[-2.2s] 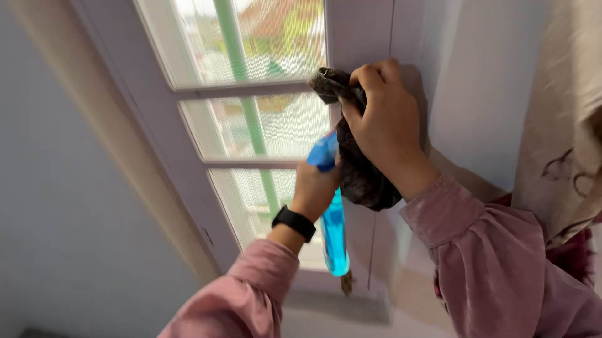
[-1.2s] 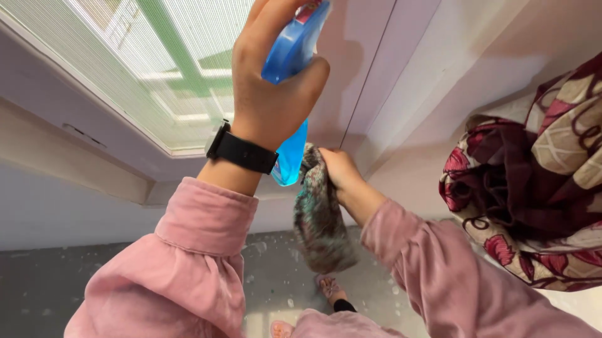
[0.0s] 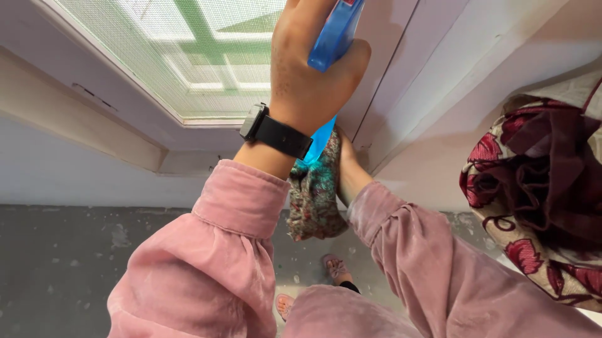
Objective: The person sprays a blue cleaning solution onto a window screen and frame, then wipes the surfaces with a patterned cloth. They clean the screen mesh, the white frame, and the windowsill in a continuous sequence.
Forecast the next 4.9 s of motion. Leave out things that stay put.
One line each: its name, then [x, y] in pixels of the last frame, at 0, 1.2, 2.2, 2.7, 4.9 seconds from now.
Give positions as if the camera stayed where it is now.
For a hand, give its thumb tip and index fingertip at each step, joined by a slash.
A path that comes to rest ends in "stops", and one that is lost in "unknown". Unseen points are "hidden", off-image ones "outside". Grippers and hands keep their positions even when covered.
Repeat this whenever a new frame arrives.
blue spray bottle: [325, 89] [336, 109] [330, 90] [330, 93] outside
dark patterned cloth: [315, 192] [321, 199] [335, 200] [333, 205] hidden
framed green mesh window screen: [198, 52] [198, 52] [198, 52] [198, 52] outside
left hand: [349, 48]/[353, 14] [356, 76]/[364, 43] [341, 75]/[373, 1] [339, 73]/outside outside
right hand: [359, 169]/[356, 173] [344, 166]/[340, 169] [333, 129]/[329, 141] [328, 131]/[323, 138] unknown

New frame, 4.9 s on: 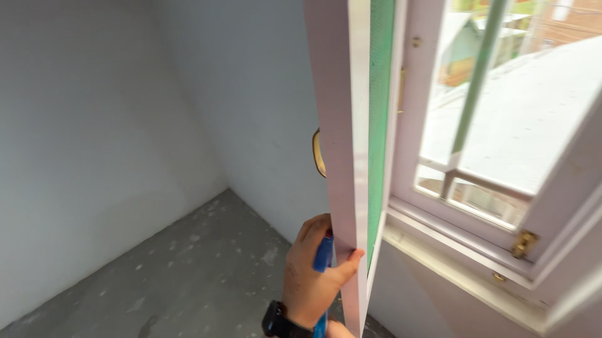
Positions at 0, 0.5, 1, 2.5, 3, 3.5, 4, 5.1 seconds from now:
blue spray bottle: [323, 268] [271, 313] [249, 291] [313, 144] [254, 146] [257, 102] [294, 82] [276, 45]
dark patterned cloth: hidden outside [286, 311] [324, 172] [323, 38] [286, 73] [306, 27] [303, 37]
framed green mesh window screen: [362, 141] [337, 140] [312, 128] outside stops
left hand: [356, 254]/[339, 221] [294, 242]/[281, 221] [256, 214]/[242, 197] [295, 113]/[297, 95] [188, 79]/[248, 84] [229, 39]/[250, 36] [286, 21]/[276, 5] outside

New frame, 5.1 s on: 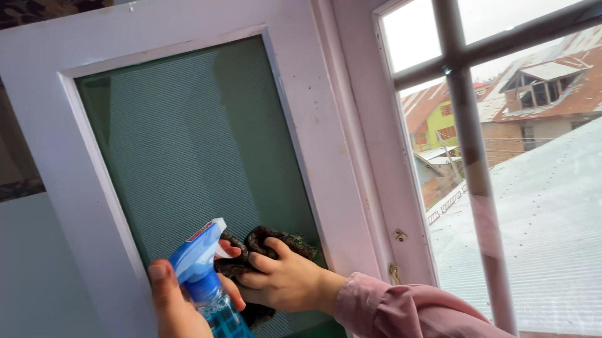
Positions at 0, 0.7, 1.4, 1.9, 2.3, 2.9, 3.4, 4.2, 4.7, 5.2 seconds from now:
blue spray bottle: [216, 305] [265, 196] [287, 170] [290, 169] [291, 167] [293, 176] [288, 168] [229, 201] [240, 218] [273, 254]
dark patterned cloth: [262, 263] [314, 132] [323, 129] [326, 128] [326, 126] [329, 129] [328, 130] [284, 74] [265, 28] [287, 111]
left hand: [157, 264]/[223, 235] [195, 42]/[257, 85] [234, 35]/[279, 78] [238, 26]/[281, 73] [238, 28]/[281, 75] [245, 36]/[281, 79] [243, 28]/[280, 79] [175, 61]/[224, 102] [185, 121]/[237, 142] [213, 144]/[256, 166]
right hand: [249, 285]/[237, 289] [293, 162]/[302, 135] [298, 158]/[302, 134] [311, 156]/[306, 133] [309, 157]/[305, 135] [313, 161]/[308, 136] [304, 160]/[297, 124] [275, 93]/[270, 60] [256, 46]/outside [283, 136]/[271, 100]

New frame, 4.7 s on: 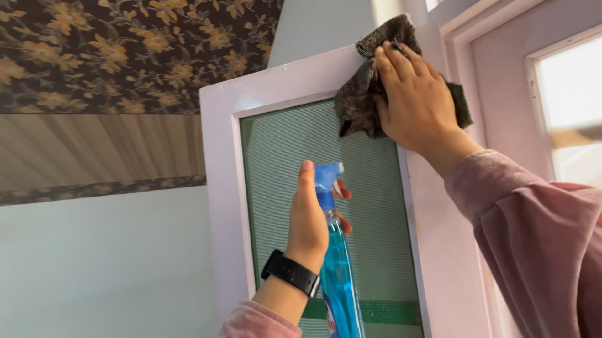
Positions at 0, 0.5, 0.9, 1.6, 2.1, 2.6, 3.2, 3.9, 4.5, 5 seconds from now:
blue spray bottle: [336, 258] [361, 304] outside outside outside outside outside outside outside outside
dark patterned cloth: [388, 84] [397, 162] [418, 222] [416, 242] [427, 214] [448, 219] [444, 246] [450, 285] outside outside
left hand: [306, 165]/[345, 187] [324, 189]/[358, 212] [352, 199]/[387, 228] [337, 219]/[361, 246] [333, 246]/[361, 264] [365, 277]/[395, 297] outside/[374, 321] outside/[378, 337] outside outside
right hand: [377, 100]/[378, 52] [390, 185]/[383, 150] [412, 237]/[399, 209] [408, 258]/[404, 232] [431, 225]/[418, 203] [433, 230]/[418, 205] [443, 247]/[419, 226] [453, 299]/[425, 270] outside outside

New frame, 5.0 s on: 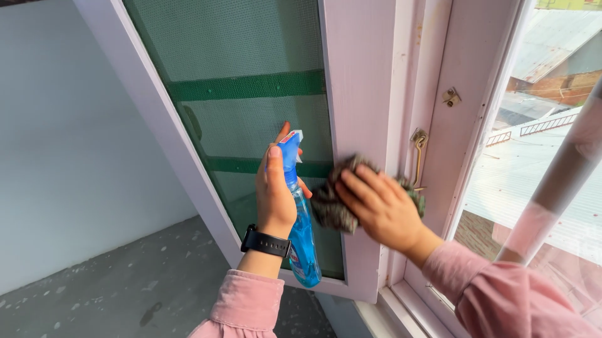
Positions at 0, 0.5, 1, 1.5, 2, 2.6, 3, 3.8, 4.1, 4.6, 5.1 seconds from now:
blue spray bottle: [301, 214] [300, 218] [299, 218] [301, 218] [303, 232] [309, 254] [309, 266] [308, 284] [311, 294] [310, 300] [315, 309]
dark patterned cloth: [353, 195] [355, 130] [362, 235] [360, 219] [353, 180] [352, 176] [361, 265] [357, 270] [356, 272] [348, 270] [367, 297]
left hand: [274, 147]/[285, 126] [278, 153]/[287, 129] [278, 154]/[295, 134] [275, 156]/[286, 133] [276, 175]/[287, 150] [285, 213]/[297, 193] [289, 229]/[303, 216] [293, 259]/[301, 248] [296, 269]/[305, 260] [298, 277]/[308, 270] [314, 306]/[322, 303]
right hand: [355, 200]/[337, 186] [356, 144]/[336, 116] [362, 238]/[339, 227] [363, 225]/[343, 211] [356, 191]/[335, 174] [355, 187]/[333, 170] [356, 267]/[342, 263] [355, 273]/[342, 268] [358, 276]/[344, 269] [354, 277]/[339, 269] [365, 299]/[353, 298]

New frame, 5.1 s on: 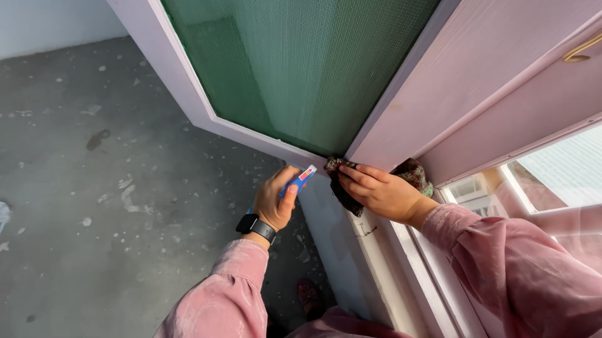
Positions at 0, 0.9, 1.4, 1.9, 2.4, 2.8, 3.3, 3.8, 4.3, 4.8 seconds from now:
blue spray bottle: [294, 186] [259, 185] [240, 175] [225, 168] [219, 168] [200, 168] [181, 171] [171, 170] [155, 168] [165, 175]
dark patterned cloth: [359, 184] [294, 165] [269, 153] [292, 169] [271, 162] [239, 147] [212, 124] [208, 137] [151, 52] outside
left hand: [294, 183]/[302, 179] [247, 165]/[261, 158] [215, 157]/[236, 149] [201, 150]/[224, 143] [193, 150]/[217, 142] [172, 152]/[199, 142] [146, 151]/[179, 141] [135, 151]/[174, 139] [108, 137]/[154, 125] [121, 142]/[160, 128]
right hand: [357, 185]/[342, 181] [297, 165]/[282, 157] [264, 158]/[258, 147] [292, 176]/[288, 165] [266, 169]/[263, 156] [238, 145]/[228, 135] [206, 119]/[192, 108] [217, 146]/[199, 126] [155, 49]/[126, 18] [129, 0]/outside

